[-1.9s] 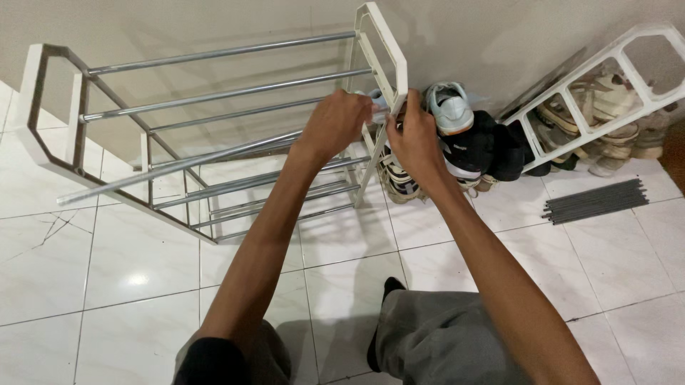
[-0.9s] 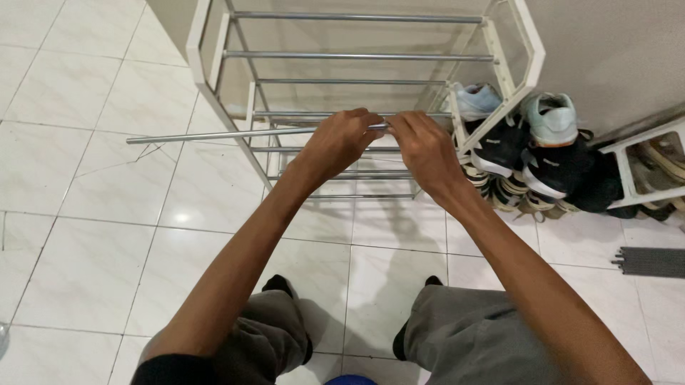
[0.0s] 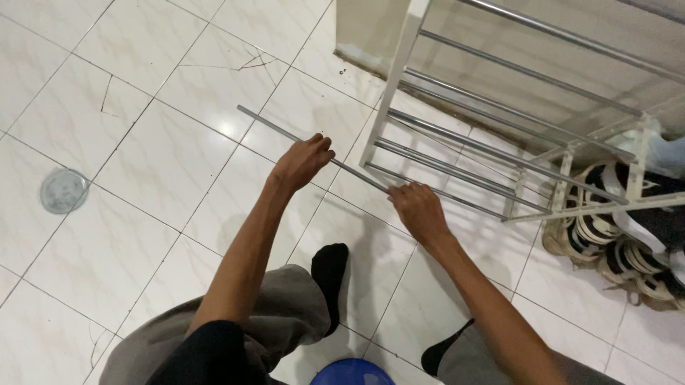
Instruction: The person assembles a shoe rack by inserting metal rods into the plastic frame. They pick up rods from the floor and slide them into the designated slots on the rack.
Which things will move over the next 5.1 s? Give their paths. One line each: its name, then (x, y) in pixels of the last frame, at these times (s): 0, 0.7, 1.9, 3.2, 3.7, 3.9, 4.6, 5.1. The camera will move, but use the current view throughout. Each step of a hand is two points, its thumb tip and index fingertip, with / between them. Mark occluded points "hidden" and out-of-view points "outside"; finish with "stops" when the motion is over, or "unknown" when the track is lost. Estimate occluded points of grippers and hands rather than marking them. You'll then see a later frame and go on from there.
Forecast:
silver metal rod: (317, 151) (290, 152) (289, 147) (312, 168) stops
white shoe rack with metal bars: (524, 118) (524, 118) (524, 118) (524, 118) (539, 112) stops
left hand: (320, 157)/(323, 158) (296, 166)/(300, 165) (302, 170)/(307, 152) (399, 122)/(400, 113) (390, 111)/(389, 97) (390, 109)/(388, 97) (388, 108)/(381, 92) (386, 112)/(382, 92)
right hand: (391, 199)/(393, 193) (351, 182)/(350, 182) (338, 177)/(342, 172) (431, 145)/(440, 130) (397, 119)/(407, 120) (397, 113)/(406, 116) (396, 110)/(403, 121) (398, 112)/(399, 103)

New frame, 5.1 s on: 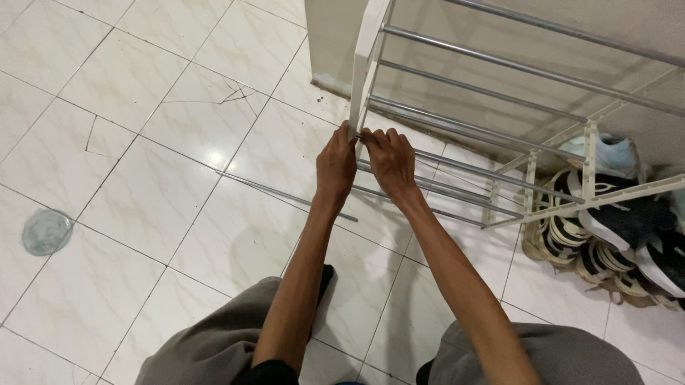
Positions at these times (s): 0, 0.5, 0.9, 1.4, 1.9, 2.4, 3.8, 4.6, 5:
silver metal rod: (469, 168) (469, 169) (468, 167) (466, 169) (467, 169) (467, 167) (465, 161) (448, 149) (433, 150)
white shoe rack with metal bars: (498, 128) (496, 129) (495, 127) (495, 126) (495, 125) (493, 122) (504, 117) (504, 117) (481, 111)
left hand: (353, 141)/(348, 122) (354, 141)/(348, 123) (350, 141)/(346, 122) (348, 140)/(343, 120) (350, 138)/(341, 121) (350, 139)/(342, 122) (361, 145)/(358, 137) (494, 180)/(516, 162) (516, 188)/(534, 173)
right hand: (364, 140)/(363, 132) (365, 139)/(369, 144) (366, 140)/(369, 148) (359, 140)/(359, 134) (360, 139)/(364, 140) (358, 138)/(364, 139) (387, 145)/(394, 140) (545, 186)/(553, 169) (539, 196)/(575, 177)

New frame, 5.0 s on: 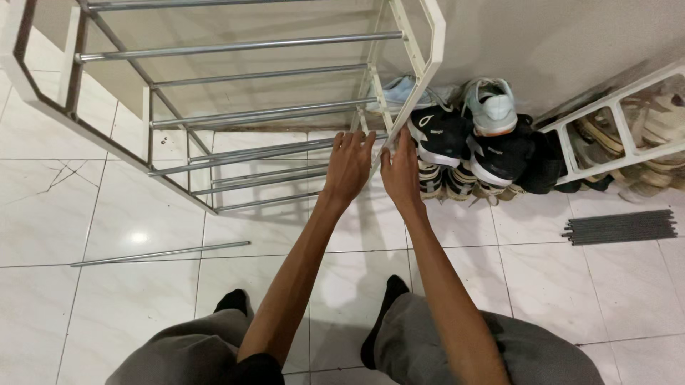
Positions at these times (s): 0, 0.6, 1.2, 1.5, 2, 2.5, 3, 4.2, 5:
silver metal rod: (270, 154) (264, 159) (263, 164) (263, 160) (264, 159) (262, 168) (263, 165) (262, 167) (257, 171)
white shoe rack with metal bars: (257, 112) (256, 112) (257, 112) (258, 112) (258, 113) (254, 114) (253, 120) (253, 121) (250, 125)
left hand: (364, 152)/(370, 131) (373, 152)/(372, 149) (381, 149)/(371, 153) (383, 147)/(370, 153) (373, 154)/(381, 146) (381, 153)/(379, 148) (369, 160)/(377, 147) (374, 153)/(376, 152) (376, 155)/(375, 154)
right hand: (385, 151)/(402, 120) (383, 149)/(394, 136) (388, 146)/(397, 136) (388, 146)/(395, 140) (386, 155)/(395, 140) (385, 156)/(394, 140) (381, 160)/(398, 133) (384, 157)/(394, 145) (382, 161)/(393, 143)

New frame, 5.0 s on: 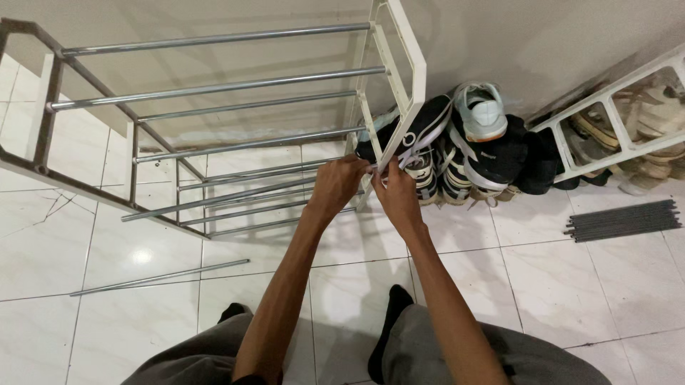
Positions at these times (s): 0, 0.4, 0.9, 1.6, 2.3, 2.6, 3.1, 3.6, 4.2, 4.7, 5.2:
silver metal rod: (248, 192) (249, 192) (243, 213) (216, 247) (140, 290) (138, 295) (152, 283) (145, 285) (142, 281) (169, 279) (169, 279)
white shoe rack with metal bars: (241, 143) (240, 144) (247, 145) (300, 133) stops
left hand: (369, 169)/(368, 168) (363, 172)/(369, 165) (349, 173)/(342, 177) (307, 223)/(309, 217) (191, 289)/(195, 284) (190, 287)/(193, 280) (198, 295)/(196, 274) (195, 300)/(187, 277) (195, 294)/(187, 273) (203, 268)/(200, 245) (207, 223)/(198, 199)
right hand: (374, 175)/(385, 156) (374, 174)/(385, 156) (377, 174)/(385, 166) (327, 209)/(326, 210) (230, 281)/(233, 273) (216, 278)/(219, 271) (222, 275)/(222, 269) (222, 273)/(221, 269) (218, 271)/(216, 262) (201, 260)/(196, 253) (233, 207)/(235, 200)

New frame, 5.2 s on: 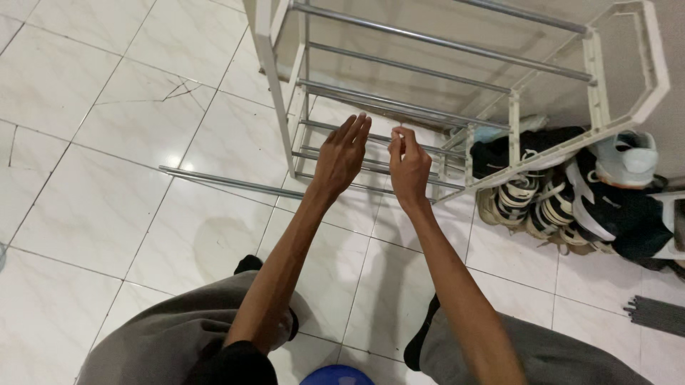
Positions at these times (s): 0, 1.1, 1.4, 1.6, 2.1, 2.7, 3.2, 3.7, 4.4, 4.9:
silver metal rod: (441, 42) (441, 42) (465, 68) (468, 68) (471, 67) (470, 66) (472, 73) (475, 79) stops
white shoe rack with metal bars: (423, 105) (423, 105) (434, 119) (439, 118) (446, 115) (445, 115) (444, 119) stops
left hand: (357, 143)/(365, 119) (337, 78)/(336, 34) (337, 76)/(333, 33) (339, 85)/(336, 45) (333, 74)/(327, 48) (330, 75)/(325, 47) (330, 77)/(323, 45) (330, 78)/(328, 46) (323, 76)/(325, 43) (320, 75)/(320, 47)
right hand: (393, 136)/(395, 132) (392, 84)/(403, 49) (379, 72)/(392, 54) (364, 57)/(371, 48) (353, 41)/(368, 47) (356, 38)/(369, 50) (338, 38)/(344, 32) (341, 37)/(348, 50) (344, 45)/(339, 38) (338, 37)/(346, 39)

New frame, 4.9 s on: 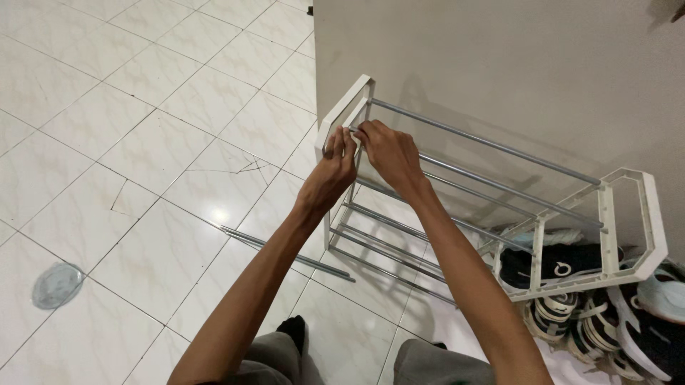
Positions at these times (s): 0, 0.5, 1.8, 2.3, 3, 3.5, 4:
silver metal rod: (476, 179) (473, 174) (431, 159) (439, 150) (429, 149) stops
white shoe rack with metal bars: (458, 212) (455, 209) (428, 195) (434, 183) stops
left hand: (339, 158)/(343, 137) (346, 155)/(355, 134) (514, 198)/(516, 189) (534, 200)/(537, 189) (543, 201)/(541, 197) (549, 202)/(543, 200) (547, 205)/(521, 198)
right hand: (356, 132)/(363, 134) (377, 144)/(381, 133) (554, 211)/(559, 205) (584, 213)/(625, 197) (557, 222)/(582, 204) (563, 222)/(583, 208) (566, 226)/(582, 215)

